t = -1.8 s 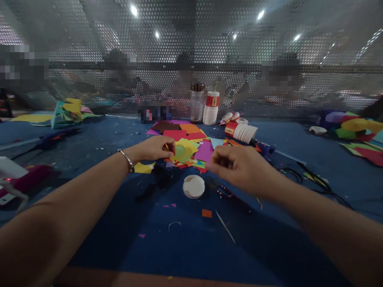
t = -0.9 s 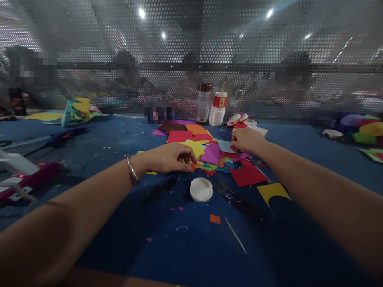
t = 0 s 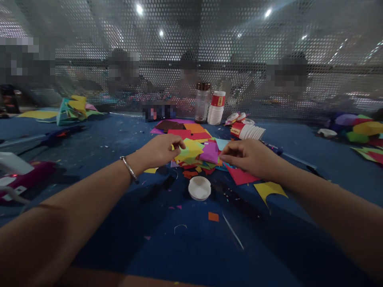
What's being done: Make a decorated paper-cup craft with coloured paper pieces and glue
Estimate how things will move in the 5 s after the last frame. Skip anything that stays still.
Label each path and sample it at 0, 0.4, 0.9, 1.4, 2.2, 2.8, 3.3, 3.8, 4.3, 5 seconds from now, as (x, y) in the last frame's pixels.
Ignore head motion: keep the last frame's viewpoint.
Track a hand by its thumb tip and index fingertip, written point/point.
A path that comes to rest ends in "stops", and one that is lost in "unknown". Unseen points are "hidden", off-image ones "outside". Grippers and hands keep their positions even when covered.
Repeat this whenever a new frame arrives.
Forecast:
yellow paper sheet: (151, 170) (151, 170) (151, 170) (151, 170) (151, 170) (151, 170) (138, 163) (183, 136) (194, 140) (199, 144)
dark-handled scissors: (235, 197) (235, 197) (235, 197) (235, 197) (235, 197) (235, 197) (235, 197) (235, 197) (245, 183) (238, 165)
purple paper strip: (239, 155) (241, 155) (241, 154) (240, 155) (239, 169) (240, 169) (240, 169) (240, 169) (240, 169) hidden
left hand: (178, 151)/(183, 150) (169, 143)/(171, 145) (173, 145)/(172, 148) (174, 145)/(172, 147) (174, 145)/(175, 140) (150, 150)/(153, 148) (141, 155)/(139, 152) (175, 128)/(169, 123) (189, 140)/(186, 134) (199, 151)/(196, 139)
right hand: (220, 158)/(223, 164) (253, 157)/(251, 161) (256, 155)/(251, 154) (249, 148)/(247, 152) (253, 156)/(248, 155) (252, 155)/(252, 158) (251, 155)/(252, 159) (231, 195)/(241, 196) (240, 189)/(247, 191) (229, 170)/(232, 165)

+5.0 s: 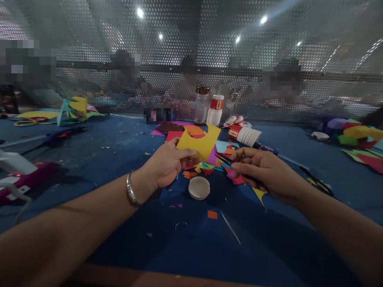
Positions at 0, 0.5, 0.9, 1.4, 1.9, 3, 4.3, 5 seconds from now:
yellow paper sheet: (199, 146) (206, 153) (208, 156) (209, 159) (209, 155) (211, 159) (213, 166) (219, 170)
dark-handled scissors: (236, 166) (232, 159) (229, 160) (230, 161) (231, 163) (230, 163) (230, 163) hidden
left hand: (199, 152)/(196, 141) (209, 159)/(199, 144) (211, 161)/(202, 148) (212, 161)/(202, 148) (209, 159)/(200, 146) (213, 161)/(203, 148) (217, 170)/(209, 152) (216, 166)/(216, 164)
right hand: (227, 170)/(230, 165) (225, 161)/(226, 167) (224, 162)/(232, 172) (225, 163)/(231, 172) (229, 162)/(240, 176) (227, 164)/(238, 177) (224, 167)/(235, 179) (225, 167)/(229, 176)

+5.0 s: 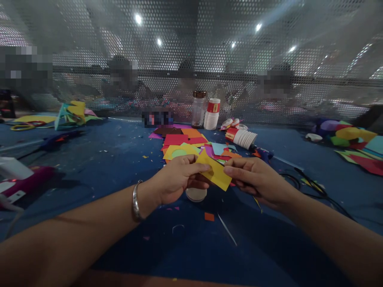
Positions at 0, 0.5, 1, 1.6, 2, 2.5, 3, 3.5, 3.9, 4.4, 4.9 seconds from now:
yellow paper sheet: (215, 171) (215, 173) (218, 176) (221, 179) (222, 181) (222, 182) (189, 149) (199, 158) (196, 155) stops
dark-handled scissors: hidden hidden hidden hidden hidden hidden (229, 175) (231, 187) (227, 189) (231, 193) (237, 198)
curved yellow paper offcut: hidden hidden hidden (209, 188) (215, 193) (215, 193) (212, 186) (212, 186) (212, 186) (211, 186) (232, 160)
left hand: (212, 167)/(212, 166) (210, 165)/(210, 167) (212, 167)/(213, 170) (215, 169)/(213, 171) (215, 170)/(215, 173) (216, 172)/(215, 173) (188, 146)/(186, 143) (203, 155)/(200, 154) (199, 151)/(198, 150) stops
right hand: (220, 169)/(225, 178) (221, 168)/(224, 178) (220, 169)/(225, 178) (219, 169)/(223, 179) (219, 170)/(224, 180) (217, 172)/(223, 180) (222, 179)/(228, 182) (228, 191)/(232, 188) (229, 194)/(231, 189) (217, 196)/(220, 194) (239, 161)/(243, 169)

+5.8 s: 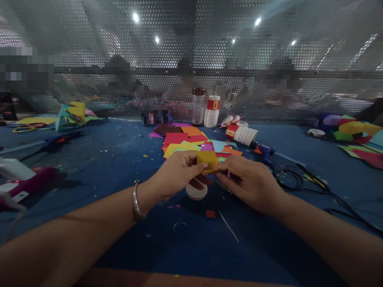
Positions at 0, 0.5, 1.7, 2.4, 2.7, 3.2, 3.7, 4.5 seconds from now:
yellow paper sheet: (207, 161) (211, 168) (211, 171) (211, 172) (211, 171) (215, 165) (216, 163) (215, 161)
left hand: (211, 167)/(214, 166) (219, 182)/(217, 180) (217, 182)/(215, 186) (217, 183)/(208, 188) (216, 183)/(201, 183) (221, 178)/(204, 181) (225, 173)/(206, 178) (219, 171)/(205, 177)
right hand: (218, 174)/(213, 174) (218, 170)/(222, 175) (212, 175)/(217, 169) (212, 174)/(219, 172) (212, 173)/(220, 172) (211, 178)/(215, 174) (211, 179)/(214, 177) (218, 176)/(227, 178)

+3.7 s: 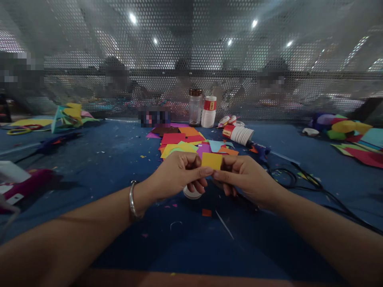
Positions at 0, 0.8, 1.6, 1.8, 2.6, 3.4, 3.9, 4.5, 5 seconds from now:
yellow paper sheet: (211, 162) (210, 160) (208, 172) (206, 171) (205, 170) (207, 167) (208, 168) (206, 167) (204, 167)
left hand: (219, 171)/(201, 177) (214, 170)/(201, 175) (209, 161)/(208, 168) (211, 160)/(209, 171) (208, 167)/(209, 173) (212, 172)/(214, 173) (209, 168)/(211, 176) (214, 174)/(208, 174) (215, 176)/(209, 180)
right hand: (206, 177)/(209, 175) (213, 175)/(222, 176) (216, 183)/(215, 183) (215, 183)/(216, 184) (215, 172)/(213, 175) (216, 169)/(216, 173) (215, 170)/(214, 171) (214, 170)/(219, 175) (213, 170)/(218, 176)

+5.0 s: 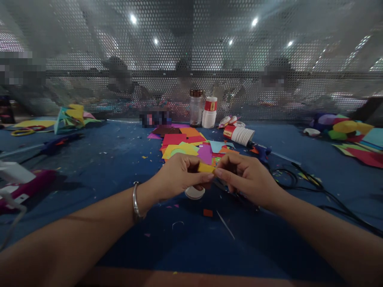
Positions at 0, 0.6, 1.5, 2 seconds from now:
yellow paper sheet: (206, 168) (203, 157) (193, 153) (195, 154)
dark-handled scissors: hidden (232, 191) (227, 184) (230, 176)
left hand: (216, 177)/(210, 181) (205, 161)/(199, 158) (191, 156)/(193, 156) (190, 158)/(193, 155)
right hand: (215, 171)/(219, 177) (223, 165)/(229, 170) (234, 194)/(237, 195) (226, 174)/(234, 178)

